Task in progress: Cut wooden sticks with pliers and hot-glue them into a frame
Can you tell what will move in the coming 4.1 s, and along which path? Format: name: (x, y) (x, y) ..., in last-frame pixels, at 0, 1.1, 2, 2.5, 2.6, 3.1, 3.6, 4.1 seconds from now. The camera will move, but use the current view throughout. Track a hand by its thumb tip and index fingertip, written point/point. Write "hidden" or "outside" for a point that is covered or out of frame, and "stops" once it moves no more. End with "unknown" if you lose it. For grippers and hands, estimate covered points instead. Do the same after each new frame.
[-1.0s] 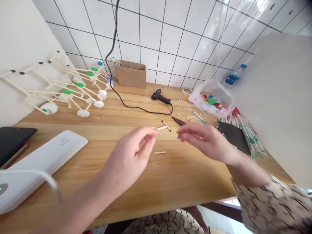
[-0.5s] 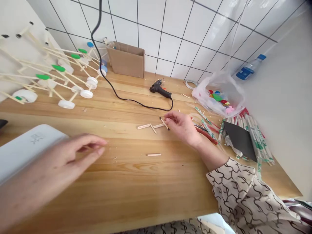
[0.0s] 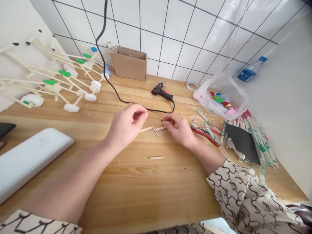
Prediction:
left hand: (149, 111)/(148, 113) (141, 130)/(143, 129) (140, 132)/(143, 129) (141, 132)/(143, 130) (142, 131)/(144, 130) (142, 131)/(144, 129) (141, 130)/(143, 133) (141, 130)/(142, 135)

